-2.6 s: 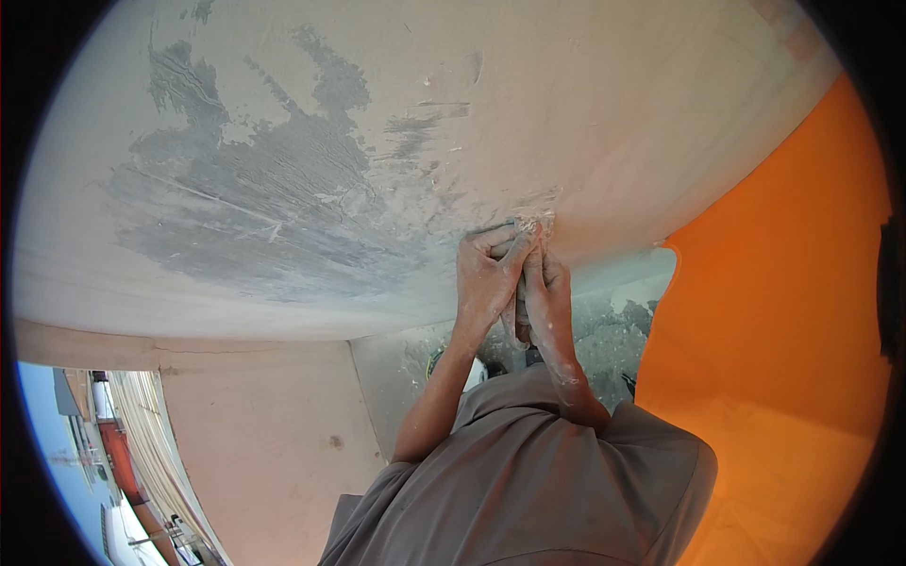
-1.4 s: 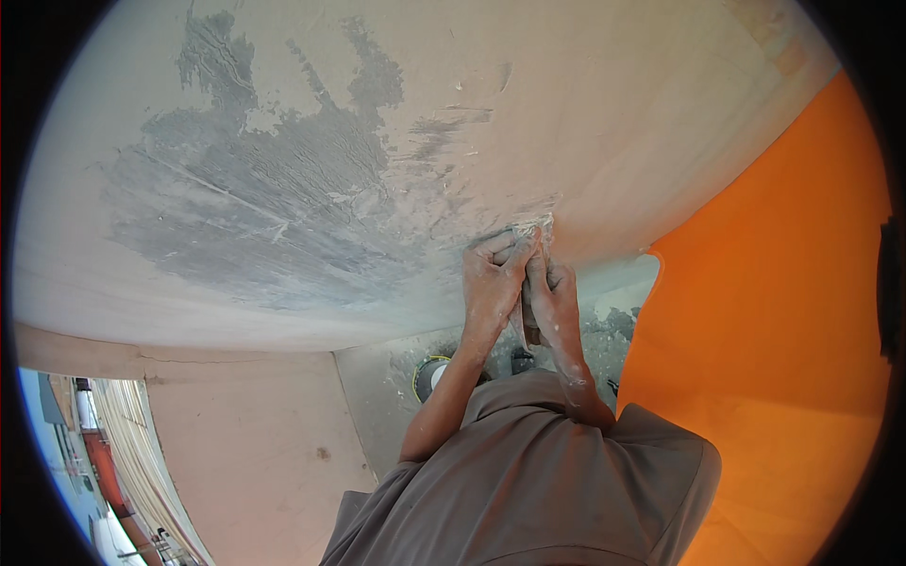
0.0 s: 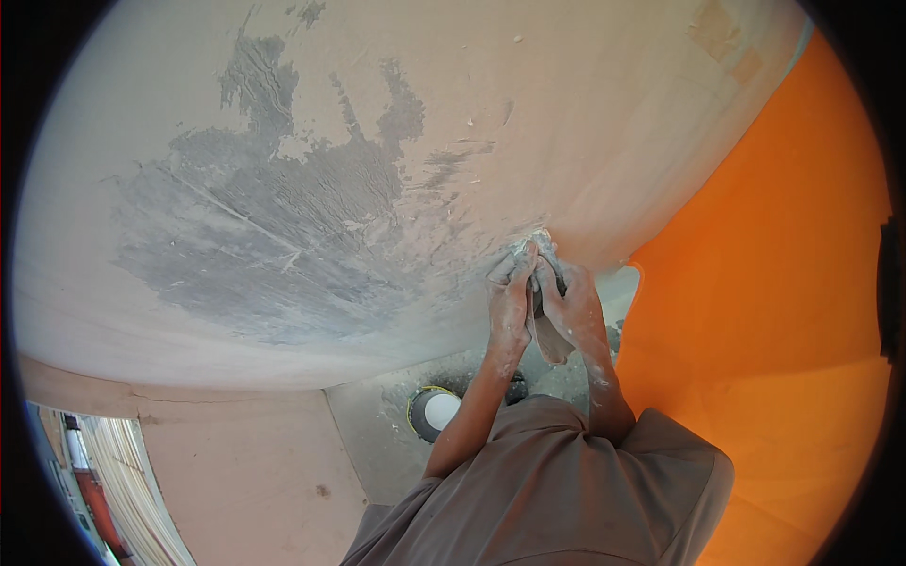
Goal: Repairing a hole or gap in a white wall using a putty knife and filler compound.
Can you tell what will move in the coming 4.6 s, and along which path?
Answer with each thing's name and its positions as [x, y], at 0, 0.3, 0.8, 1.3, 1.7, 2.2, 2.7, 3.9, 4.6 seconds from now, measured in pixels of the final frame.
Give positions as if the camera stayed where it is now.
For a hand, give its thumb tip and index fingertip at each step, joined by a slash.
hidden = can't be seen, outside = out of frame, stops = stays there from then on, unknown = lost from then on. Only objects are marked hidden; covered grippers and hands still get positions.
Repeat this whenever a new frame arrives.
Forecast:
metal putty knife: [537, 266] [524, 268] [520, 265] [538, 259] [541, 255] [522, 265] [517, 262] [519, 259] [481, 305]
piece of sandpaper: [549, 337] [524, 334] [511, 337] [555, 331] [556, 328] [518, 336] [511, 330] [511, 327] [454, 390]
left hand: [528, 248]/[539, 240] [524, 249]/[530, 261] [523, 249]/[523, 265] [533, 246]/[543, 237] [532, 242]/[542, 233] [523, 242]/[528, 255] [520, 240]/[522, 254] [516, 233]/[523, 251] [447, 324]/[450, 318]
right hand: [540, 262]/[544, 278] [525, 262]/[522, 299] [524, 263]/[516, 302] [542, 257]/[547, 278] [543, 252]/[546, 277] [523, 256]/[517, 296] [522, 254]/[512, 293] [524, 248]/[514, 288] [501, 318]/[504, 302]

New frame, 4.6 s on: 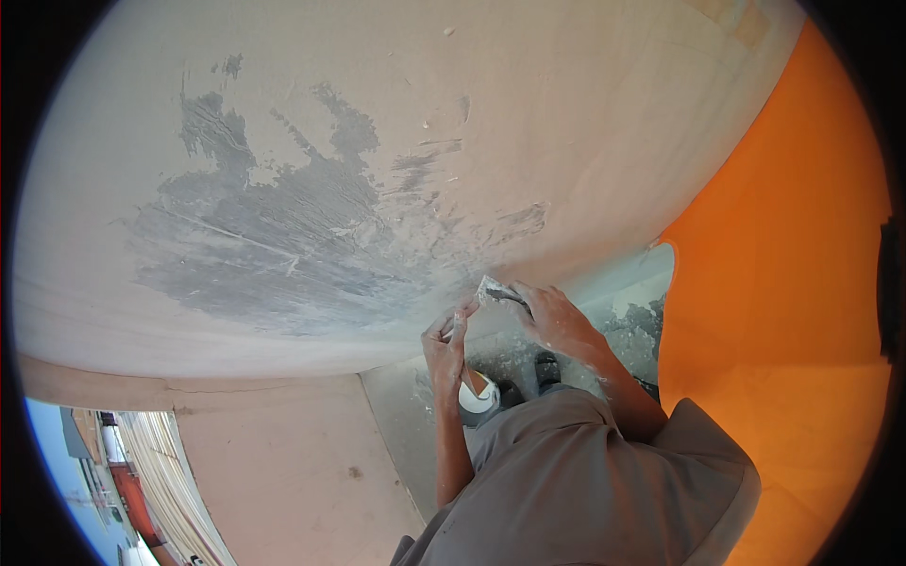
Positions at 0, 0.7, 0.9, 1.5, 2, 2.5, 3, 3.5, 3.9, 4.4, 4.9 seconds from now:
metal putty knife: [497, 293] [563, 262] [561, 241] [519, 266] [502, 249] [501, 248] [502, 237] [494, 249] [497, 248] [501, 247] [506, 249]
piece of sandpaper: [471, 378] [431, 450] [412, 471] [419, 446] [481, 346] [488, 341] [498, 332] [492, 343] stops
left hand: [464, 312]/[468, 306] [402, 397]/[412, 389] [398, 418]/[407, 408] [418, 385]/[427, 373] [495, 250]/[488, 247] [495, 243]/[489, 238] [496, 240]/[492, 237] [487, 248]/[481, 248] [490, 244]/[482, 243] [496, 239]/[484, 239] [503, 239]/[493, 240]
right hand: [517, 307]/[521, 289] [565, 267]/[562, 271] [563, 241]/[553, 259] [519, 256]/[505, 280] [503, 243]/[480, 255] [505, 242]/[475, 251] [507, 240]/[486, 251] [498, 248]/[479, 259] [504, 244]/[476, 264] [505, 238]/[472, 254] [515, 239]/[482, 252]

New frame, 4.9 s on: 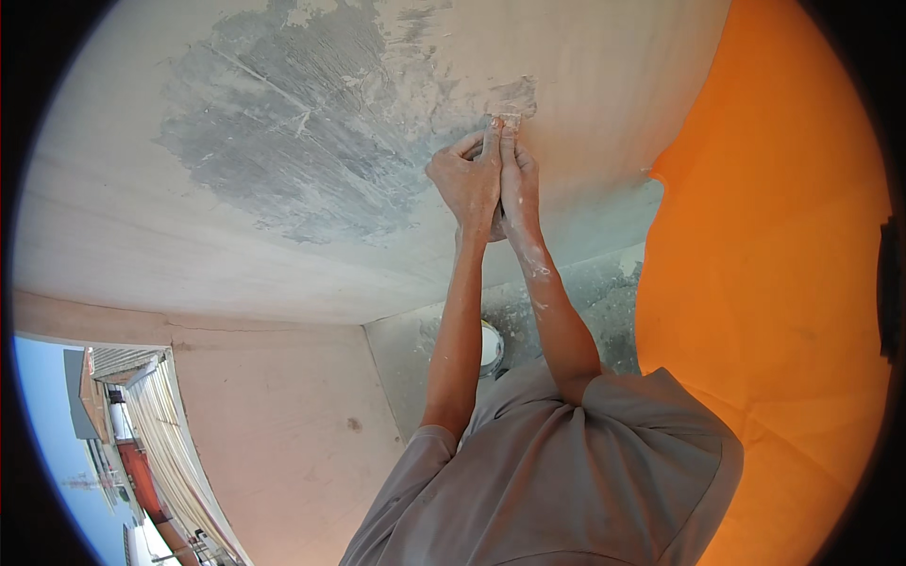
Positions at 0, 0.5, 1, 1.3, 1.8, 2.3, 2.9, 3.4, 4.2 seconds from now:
metal putty knife: [503, 137] [513, 135] [514, 131] [513, 124] [510, 138] [561, 236] [493, 317] [429, 391] [373, 412]
piece of sandpaper: [495, 229] [519, 216] [520, 215] [509, 211] [486, 229] [419, 439] [439, 424] [488, 438] [471, 416]
left hand: [498, 122]/[490, 129] [504, 127]/[502, 137] [504, 126]/[504, 132] [505, 114]/[502, 121] [475, 144]/[483, 151] [405, 387]/[416, 388] [431, 377]/[449, 371] [450, 392]/[471, 380] [402, 421]/[406, 409]
right hand: [511, 128]/[481, 145] [516, 130]/[508, 148] [517, 127]/[505, 149] [521, 117]/[493, 142] [524, 119]/[503, 150] [559, 243]/[569, 240] [495, 321]/[497, 321] [499, 383]/[489, 371] [477, 401]/[477, 392]

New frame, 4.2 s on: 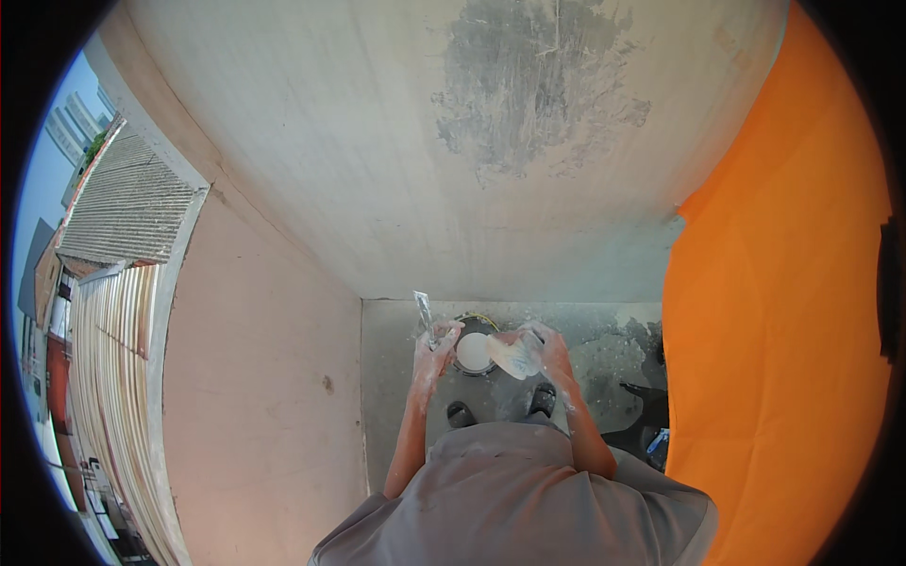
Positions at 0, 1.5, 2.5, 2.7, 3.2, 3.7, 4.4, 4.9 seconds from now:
metal putty knife: [426, 317] [446, 260] [413, 242] [414, 251] [420, 250] [429, 249] [437, 261] [413, 266]
piece of sandpaper: [515, 354] [656, 56] [662, 18] [663, 23] [670, 39] [645, 38] [569, 141] outside
left hand: [458, 330]/[460, 325] [462, 266]/[464, 275] [425, 244]/[438, 256] [429, 252]/[440, 263] [435, 253]/[444, 264] [443, 253]/[453, 264] [448, 268]/[456, 278] [427, 273]/[434, 278]
right hand: [528, 336]/[527, 331] [619, 58]/[652, 36] [622, 35]/[630, 9] [654, 27]/[671, 7] [642, 49]/[662, 30] [615, 60]/[629, 33] [560, 147]/[541, 125] [532, 16]/outside

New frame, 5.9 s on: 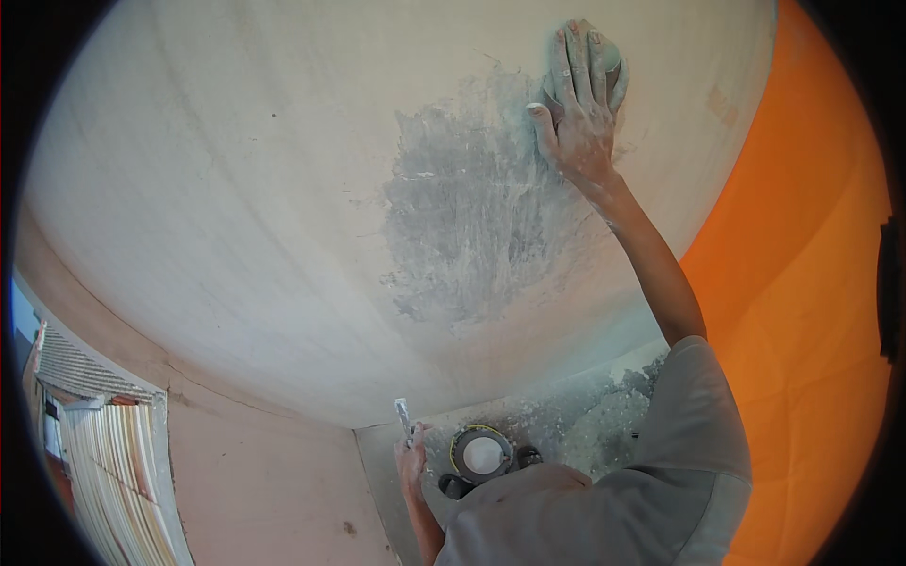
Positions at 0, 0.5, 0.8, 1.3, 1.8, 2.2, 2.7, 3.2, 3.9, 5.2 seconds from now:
metal putty knife: [405, 420] [417, 439] [426, 441] [423, 449] [413, 453] [396, 445] [401, 427] [375, 438] [412, 424] [447, 466]
piece of sandpaper: [595, 68] [622, 156] [529, 226] [528, 264] [604, 44] [599, 52] [628, 42] [634, 49] [597, 81] [673, 173]
left hand: [418, 425]/[427, 430] [431, 444]/[438, 445] [438, 447]/[446, 450] [433, 455]/[441, 457] [424, 455]/[434, 455] [410, 448]/[418, 449] [411, 439]/[416, 439] [385, 449]/[391, 450] [423, 436]/[428, 437] [461, 473]/[460, 474]
right hand: [519, 130]/[548, 65] [573, 179]/[599, 135] [513, 261]/[507, 226] [517, 285]/[505, 254] [584, 56]/outside [603, 65]/[603, 15] [608, 65]/[609, 32] [616, 57]/[615, 25] [586, 48]/outside [653, 165]/[673, 132]

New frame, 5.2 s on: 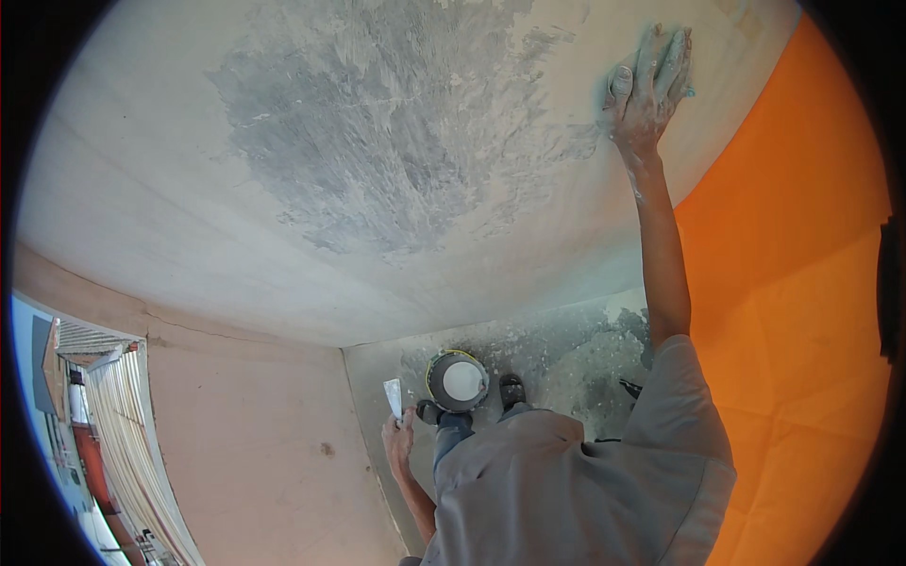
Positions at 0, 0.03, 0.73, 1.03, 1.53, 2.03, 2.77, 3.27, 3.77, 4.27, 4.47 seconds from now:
metal putty knife: [396, 402] [395, 402] [404, 397] [420, 386] [426, 381] [411, 390] [410, 377] [407, 378] [412, 369] [421, 385] [415, 376]
piece of sandpaper: [648, 79] [650, 79] [637, 92] [532, 221] [514, 219] [587, 70] [568, 113] [692, 49] [557, 201] [607, 29] [487, 163]
left hand: [409, 411]/[411, 411] [407, 413]/[409, 412] [412, 406]/[412, 405] [427, 398]/[420, 397] [432, 393]/[423, 393] [418, 397]/[412, 400] [417, 387]/[409, 388] [414, 392]/[415, 393] [420, 382]/[418, 382] [427, 396]/[426, 396] [420, 391]/[416, 391]
right hand: [614, 65]/[648, 21] [624, 65]/[659, 24] [615, 72]/[641, 36] [511, 234]/[484, 227] [493, 231]/[466, 221] [556, 58]/[570, 11] [539, 121]/[549, 77] [675, 35]/[708, 16] [539, 206]/[534, 183] [579, 30]/outside [469, 173]/[433, 156]

